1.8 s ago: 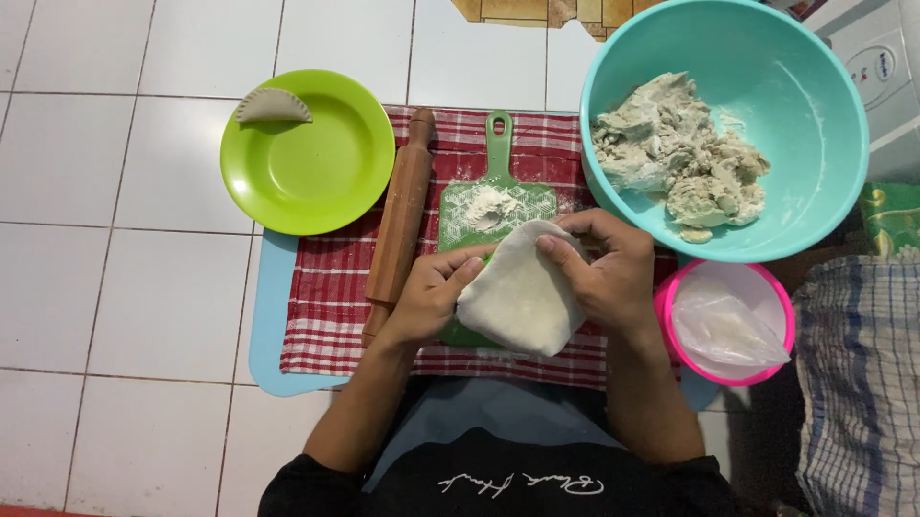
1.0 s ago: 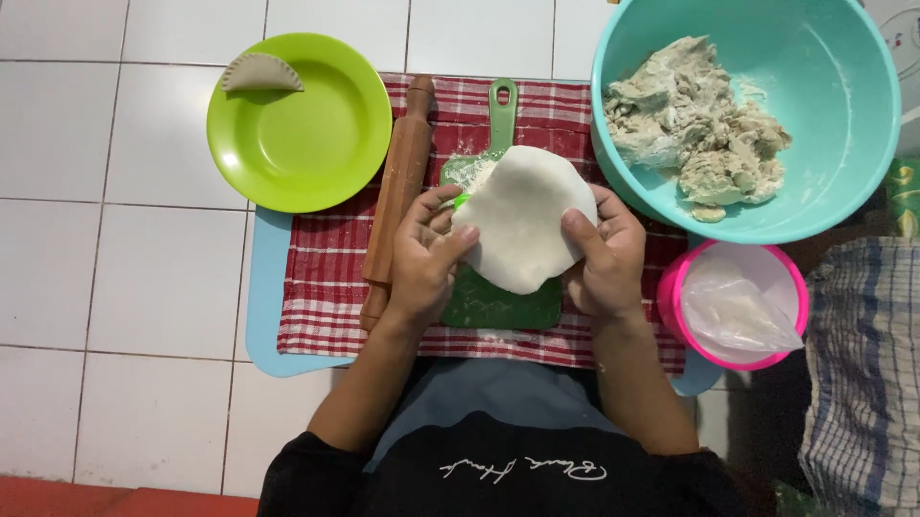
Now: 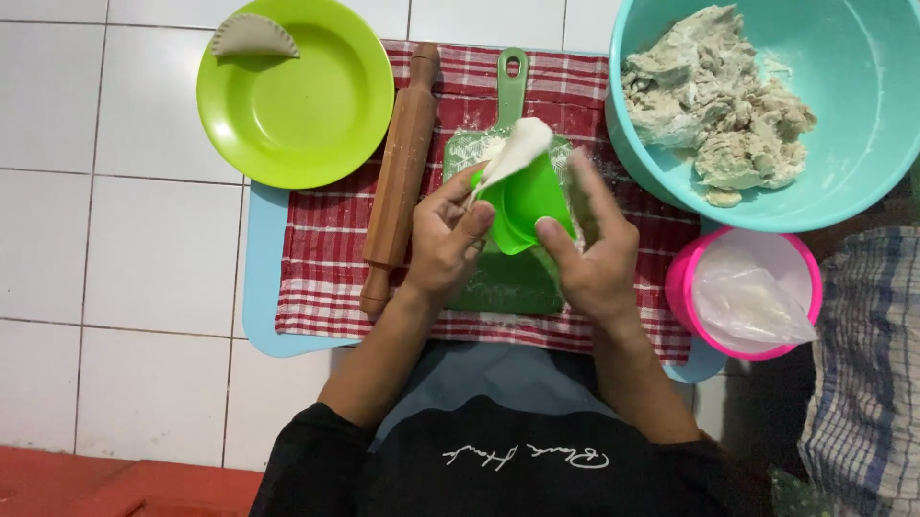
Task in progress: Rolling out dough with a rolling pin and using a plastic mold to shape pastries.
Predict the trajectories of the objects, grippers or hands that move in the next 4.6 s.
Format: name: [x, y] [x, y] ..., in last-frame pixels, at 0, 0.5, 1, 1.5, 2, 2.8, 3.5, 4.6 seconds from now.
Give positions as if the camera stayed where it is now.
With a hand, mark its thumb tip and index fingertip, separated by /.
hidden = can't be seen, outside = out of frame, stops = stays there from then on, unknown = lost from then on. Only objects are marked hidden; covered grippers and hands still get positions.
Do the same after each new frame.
green plastic pastry mold: [526, 205] [517, 229] [508, 210] stops
rolled white dough sheet: [520, 149] [476, 221] [467, 192] [467, 196] [472, 202] [462, 193] stops
left hand: [491, 207]/[493, 165] [397, 170]/[483, 201] [410, 132]/[477, 179] [421, 133]/[478, 176] [434, 147]/[488, 179] [418, 150]/[481, 174] [431, 143]/[487, 171] [428, 140]/[487, 171]
right hand: [537, 223]/[575, 153] [488, 248]/[519, 205] [498, 253]/[516, 196] [500, 251]/[519, 207] [507, 255]/[522, 208] [508, 245]/[526, 196] stops

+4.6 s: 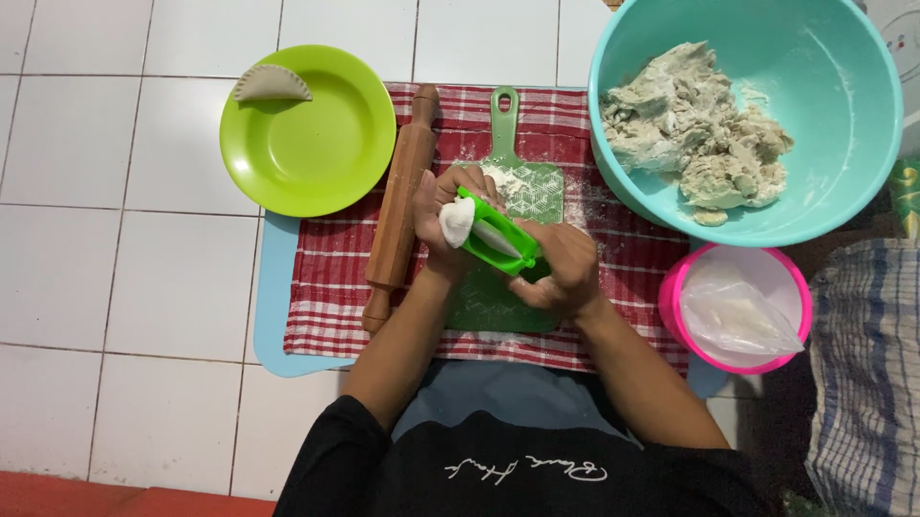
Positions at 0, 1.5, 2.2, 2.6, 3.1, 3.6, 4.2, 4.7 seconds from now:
green plastic pastry mold: [497, 234] [506, 235] [507, 236] [523, 217] [538, 240] [528, 211] [521, 217] [551, 241]
rolled white dough sheet: [459, 221] [466, 217] [469, 219] [516, 239] [580, 226] [529, 166] [526, 173] [593, 215]
left hand: [422, 174]/[475, 200] [434, 175]/[481, 196] [432, 172]/[475, 203] [492, 197]/[512, 211] [424, 219]/[535, 148] [522, 220]/[523, 183] [527, 225]/[519, 192] [573, 249]/[547, 226]
right hand: [496, 267]/[514, 224] [501, 267]/[529, 218] [497, 272]/[507, 229] [511, 254]/[548, 200] [569, 260]/[617, 218] [555, 245]/[562, 211] [580, 229]/[564, 228] [642, 221]/[636, 212]

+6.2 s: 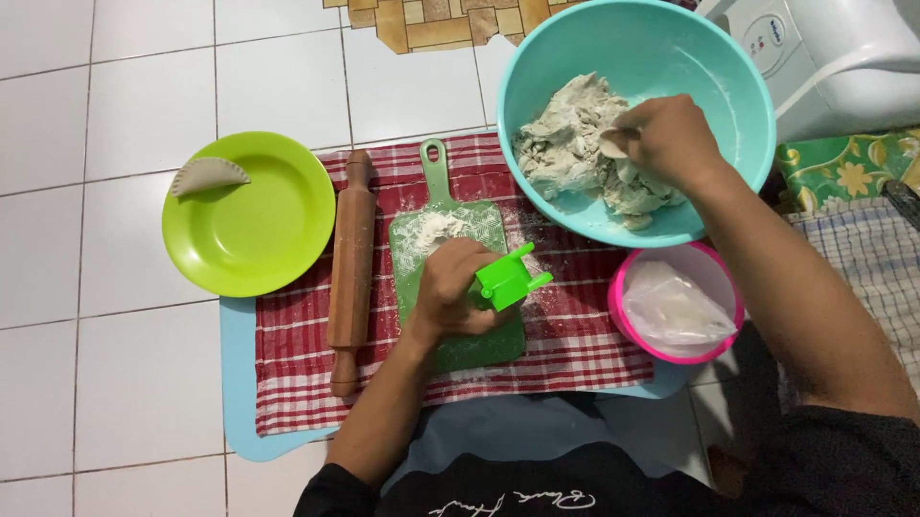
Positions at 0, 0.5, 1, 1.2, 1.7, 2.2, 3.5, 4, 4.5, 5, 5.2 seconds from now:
rolled white dough sheet: [615, 144] [601, 153] [600, 135] [601, 144] [616, 138] [632, 121] [617, 135] stops
right hand: [614, 143]/[617, 126] [606, 166]/[597, 152] [600, 123]/[597, 133] [612, 141]/[601, 150] [629, 133]/[610, 121] [654, 112]/[637, 92] [623, 135]/[624, 110] [641, 139]/[615, 107] [636, 145]/[619, 112] [634, 149]/[625, 115] [645, 135]/[628, 116]

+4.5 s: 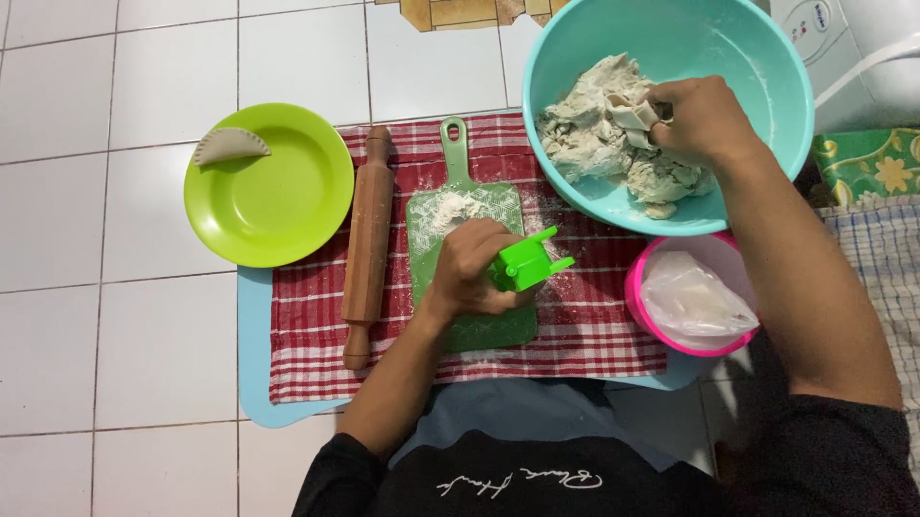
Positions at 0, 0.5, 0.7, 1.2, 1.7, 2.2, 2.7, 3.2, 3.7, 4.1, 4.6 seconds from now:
right hand: [665, 133]/[649, 98] [663, 136]/[655, 101] [675, 122]/[658, 102] [696, 91]/[701, 84] [696, 97]/[671, 94] [675, 93]/[677, 63] [677, 75]/[670, 70] [678, 75]/[668, 76] [705, 43]/[698, 93] [675, 59]/[658, 82] [677, 53]/[698, 113]

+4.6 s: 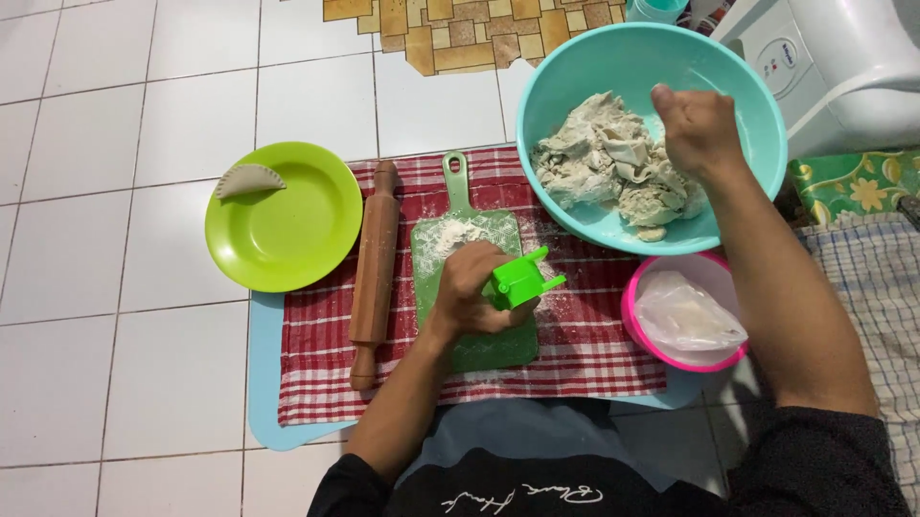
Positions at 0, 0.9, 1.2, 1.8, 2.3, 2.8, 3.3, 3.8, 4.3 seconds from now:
right hand: [660, 87]/[682, 141] [649, 115]/[644, 119] [665, 93]/[674, 144] [656, 100]/[652, 118] [670, 109]/[650, 98] [667, 87]/[682, 137] [653, 117]/[640, 103] [616, 177]/[605, 157] [613, 200]/[600, 175]

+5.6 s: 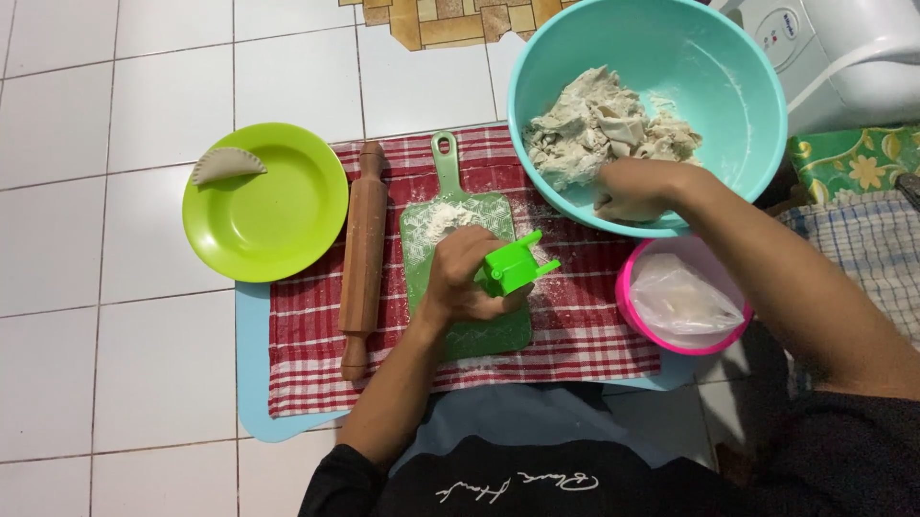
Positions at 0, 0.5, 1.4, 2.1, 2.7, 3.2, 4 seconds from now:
right hand: [605, 214]/[615, 213] [595, 209]/[606, 206] [614, 212]/[615, 210] [591, 205]/[597, 201] [591, 206]/[596, 207] [597, 213]/[604, 212] [595, 218]/[598, 202]

